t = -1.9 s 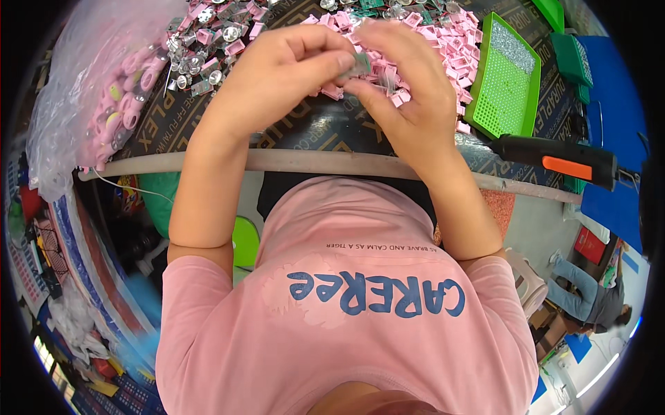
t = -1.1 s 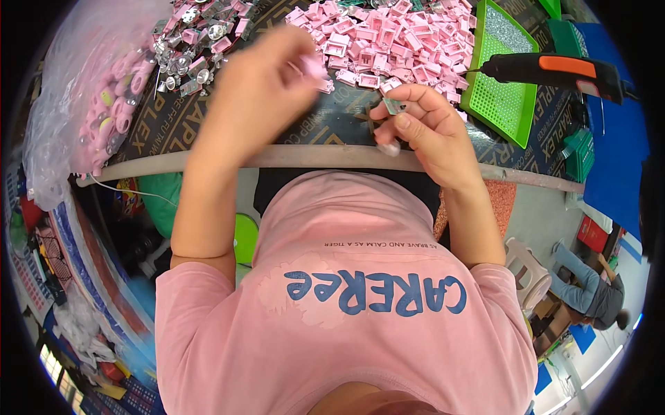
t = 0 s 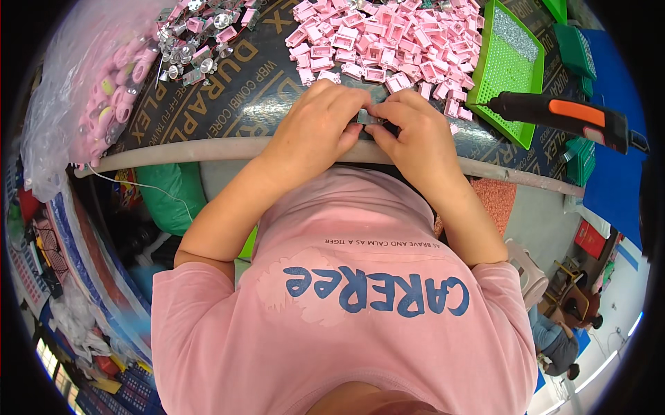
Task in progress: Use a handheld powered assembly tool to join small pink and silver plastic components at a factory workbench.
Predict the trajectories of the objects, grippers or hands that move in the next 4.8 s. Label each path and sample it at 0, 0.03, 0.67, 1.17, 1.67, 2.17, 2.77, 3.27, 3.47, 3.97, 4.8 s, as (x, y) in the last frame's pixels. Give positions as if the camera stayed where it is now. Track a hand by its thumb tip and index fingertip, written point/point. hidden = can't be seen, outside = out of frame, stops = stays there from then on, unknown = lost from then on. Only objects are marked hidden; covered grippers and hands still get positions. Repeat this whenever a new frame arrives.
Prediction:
black and orange electric screwdriver: (561, 114) (561, 114) (570, 119) (570, 90) (569, 91) (540, 126) (531, 119) (551, 129) (581, 112) (567, 88) (568, 136)
green circuit board with wired silver reflector: (368, 117) (368, 118) (397, 119) (417, 121) (419, 124) (424, 125) (424, 126) (423, 125) (416, 129) (418, 128) (429, 121)
left hand: (352, 127)/(367, 102) (353, 127)/(367, 104) (377, 130)/(389, 122) (403, 134)/(417, 126) (403, 135)/(415, 127) (408, 139)/(417, 129) (409, 140)/(416, 131) (409, 138)/(414, 132) (388, 133)/(413, 124) (406, 133)/(416, 123) (424, 128)/(430, 109)
right hand: (374, 130)/(373, 112) (374, 130)/(373, 112) (548, 95)/(544, 88) (554, 67)/(552, 68) (555, 68)/(551, 69) (485, 102)/(500, 101) (464, 101)/(480, 97) (503, 123)/(509, 106) (561, 84)/(556, 83) (547, 64)/(545, 64) (597, 146)/(561, 118)

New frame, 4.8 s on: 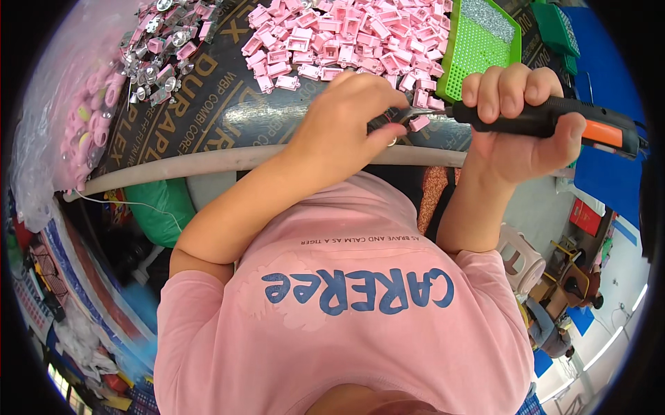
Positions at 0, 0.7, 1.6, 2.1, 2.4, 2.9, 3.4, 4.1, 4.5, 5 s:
black and orange electric screwdriver: (549, 119) (534, 125) (517, 100) (499, 96) (498, 98) (486, 96) (525, 100) (538, 77) stops
green circuit board with wired silver reflector: (395, 116) (389, 125) (379, 114) (378, 114) (379, 114) (376, 116) (363, 115) hidden hidden hidden
small pink plastic housing: hidden hidden hidden hidden hidden hidden hidden hidden (331, 109) (338, 119)
left hand: (391, 124)/(395, 103) (388, 132)/(391, 118) (365, 130)/(371, 123) (364, 131)/(373, 120) (366, 130)/(374, 121) (363, 130)/(368, 125) (355, 123)/(354, 118) (267, 77)/(273, 62) (325, 118)/(330, 108) (331, 122)/(329, 110)
right hand: (582, 129)/(539, 100) (540, 130)/(504, 103) (479, 84)/(463, 80) (413, 81)/(435, 79) (412, 83)/(431, 78) (401, 96)/(422, 83) (476, 111)/(475, 79) (387, 128)/(394, 102) outside (378, 59)/(395, 52)

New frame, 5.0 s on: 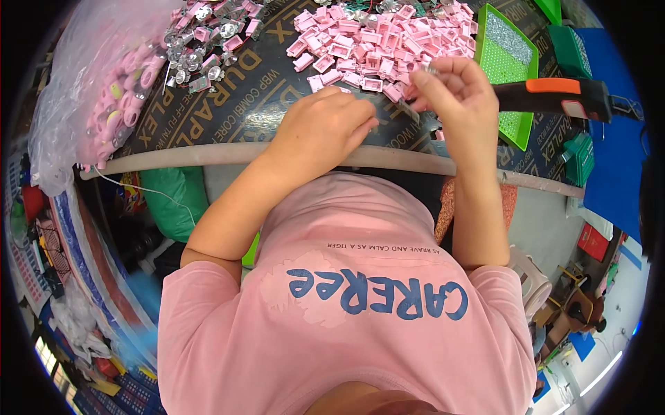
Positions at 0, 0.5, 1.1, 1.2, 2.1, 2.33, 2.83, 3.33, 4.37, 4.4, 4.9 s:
black and orange electric screwdriver: (544, 96) (544, 96) (544, 96) (544, 96) (544, 96) (544, 96) (544, 96) (561, 96) (570, 124) stops
green circuit board with wired silver reflector: (427, 116) (406, 131) (396, 161) (393, 148) (370, 122) (370, 121) (375, 117) (409, 124) stops
left hand: (365, 126)/(364, 115) (400, 140)/(408, 104) (374, 164)/(388, 156) (368, 144)/(386, 130) (361, 129)/(373, 100) (362, 131)/(374, 100) (367, 134)/(370, 124) (393, 137)/(400, 130) stops
right hand: (414, 71)/(428, 66) (447, 104)/(442, 99) (396, 174)/(388, 151) (398, 165)/(396, 142) (381, 128)/(373, 113) (382, 126)/(376, 112) (392, 126)/(387, 110) (569, 124)/(559, 98) (554, 93)/(554, 100) (554, 93)/(554, 100) (553, 99)/(556, 103)

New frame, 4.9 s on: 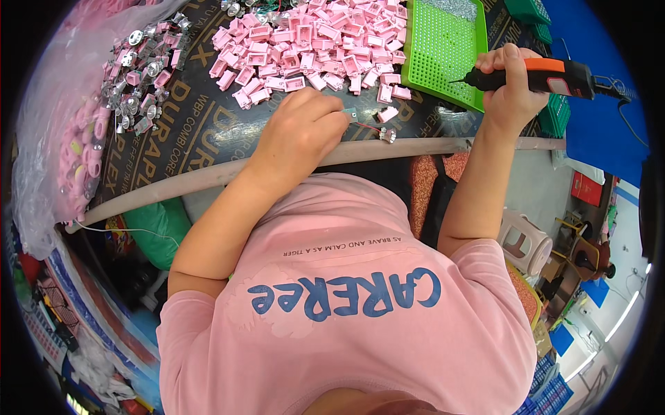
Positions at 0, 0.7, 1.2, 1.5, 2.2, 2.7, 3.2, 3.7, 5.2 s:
black and orange electric screwdriver: (531, 77) (544, 86) (449, 59) (440, 53) (429, 52) (549, 92) (535, 81) (556, 102) (422, 72)
green circuit board with wired silver reflector: (349, 115) (348, 115) (350, 114) (351, 114) (351, 115) (346, 121) (323, 116) (328, 118) (342, 112)
left hand: (336, 130)/(342, 120) (337, 130)/(342, 120) (336, 134)/(345, 121) (338, 134)/(348, 121) (341, 133)/(346, 125) (331, 132)/(340, 121) (307, 131)/(323, 128) (307, 119)/(300, 111) (334, 133)/(337, 123)
right hand: (504, 49)/(508, 53) (529, 55)/(528, 58) (386, 56)/(400, 54) (375, 53)/(388, 51) (356, 67)/(370, 61) (519, 55)/(521, 59) (513, 53)/(514, 59) (567, 84)/(550, 76) (359, 72)/(374, 68)

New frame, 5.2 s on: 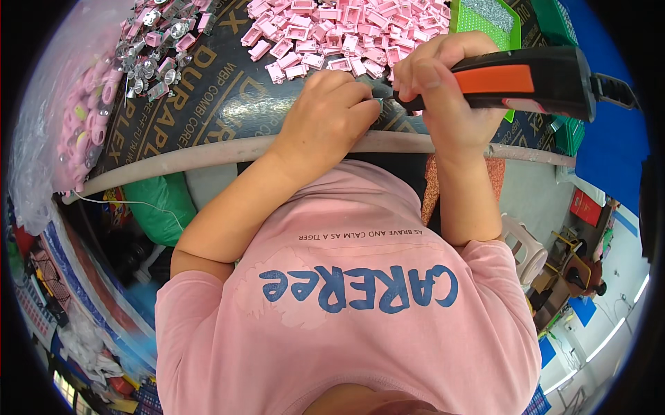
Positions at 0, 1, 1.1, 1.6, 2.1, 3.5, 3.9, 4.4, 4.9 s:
black and orange electric screwdriver: (494, 83) (564, 112) (564, 112) (564, 112) (564, 112) (564, 112) (564, 112) (576, 123) (563, 88)
green circuit board with wired silver reflector: hidden hidden hidden hidden (355, 96) (328, 105) (332, 98) (377, 104) (378, 103)
small pink plastic housing: hidden hidden (272, 33) (300, 61) (332, 98) hidden hidden hidden hidden
left hand: (366, 120)/(372, 111) (190, 29)/(185, 1) (266, 40)/(271, 17) (327, 107)/(327, 93) (343, 118)/(340, 88) (324, 116)/(329, 89) (325, 114)/(330, 101) (360, 120)/(373, 108) (362, 119)/(374, 107)
right hand: (416, 65)/(434, 65) (456, 185)/(463, 155) (390, 152)/(391, 123) outside (367, 107)/(353, 78) (340, 106)/(335, 92) (436, 110)/(464, 102) (551, 100)/(551, 91) (537, 57)/(535, 63)

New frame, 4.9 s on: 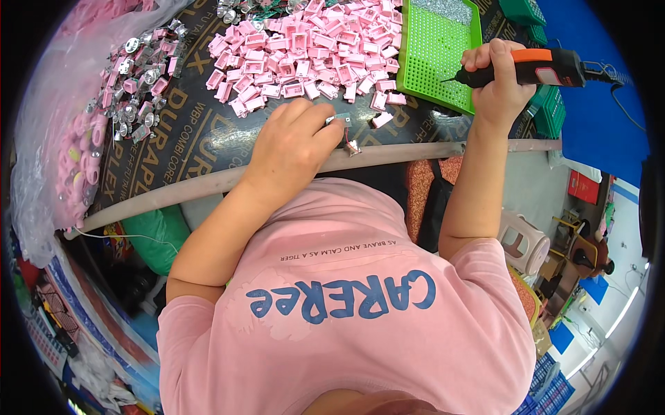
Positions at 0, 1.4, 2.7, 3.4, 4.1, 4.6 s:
black and orange electric screwdriver: (521, 68) (419, 57) (418, 76) (529, 66) (518, 58) (498, 95)
green circuit board with wired silver reflector: (339, 121) (344, 121) (344, 119) (316, 137) (332, 133) (341, 130)
left hand: (327, 139)/(335, 126) (333, 140)/(338, 130) (338, 141)/(341, 133) (301, 144)/(317, 130) (318, 149)/(319, 129) (334, 143)/(340, 132)
right hand: (492, 43)/(491, 49) (377, 62)/(381, 65) (342, 85)/(360, 81) (499, 38)/(501, 41) (488, 34)/(489, 36) (495, 70)/(477, 72)

